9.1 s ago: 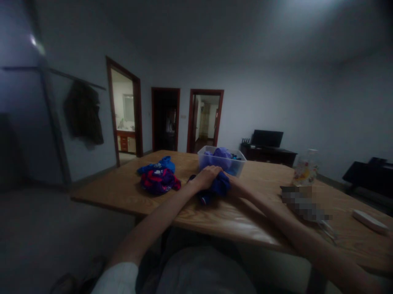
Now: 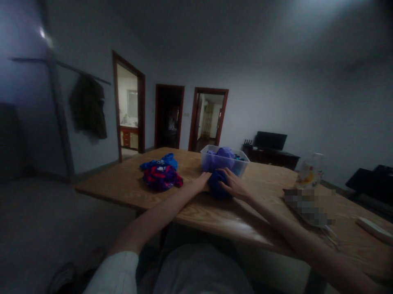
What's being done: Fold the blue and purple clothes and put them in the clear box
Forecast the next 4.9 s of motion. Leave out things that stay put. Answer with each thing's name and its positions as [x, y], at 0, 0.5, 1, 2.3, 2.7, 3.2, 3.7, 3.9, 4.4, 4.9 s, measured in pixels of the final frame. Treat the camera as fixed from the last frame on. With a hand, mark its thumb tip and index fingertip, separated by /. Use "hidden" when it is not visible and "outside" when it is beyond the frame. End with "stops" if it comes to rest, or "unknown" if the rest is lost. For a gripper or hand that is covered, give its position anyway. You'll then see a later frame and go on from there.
left hand: [212, 186]/[214, 179] [218, 182]/[218, 182] [217, 187]/[223, 174] [219, 181]/[220, 174] [221, 182]/[219, 178] [217, 179]/[219, 177] stops

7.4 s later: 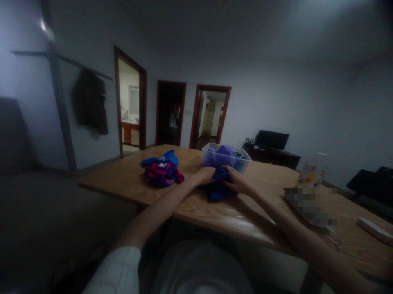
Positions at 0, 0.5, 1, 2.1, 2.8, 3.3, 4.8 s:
left hand: [219, 177]/[218, 176] [219, 177]/[218, 177] [219, 177]/[218, 176] [222, 178]/[224, 170] [216, 175]/[215, 175] [217, 176]/[218, 174] [218, 176]/[220, 173]

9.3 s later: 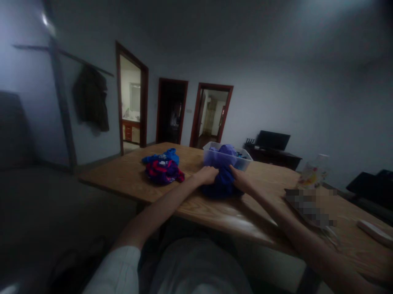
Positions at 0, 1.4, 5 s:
dark blue garment: [223, 184] [223, 184] [220, 145]
purple and pink garment: [164, 171] [164, 171] [183, 175]
left hand: [218, 177]/[218, 177] [219, 178]/[221, 174] [187, 158]/[189, 162]
right hand: [232, 177]/[227, 167] [230, 172]/[227, 167] [224, 170]/[221, 161]

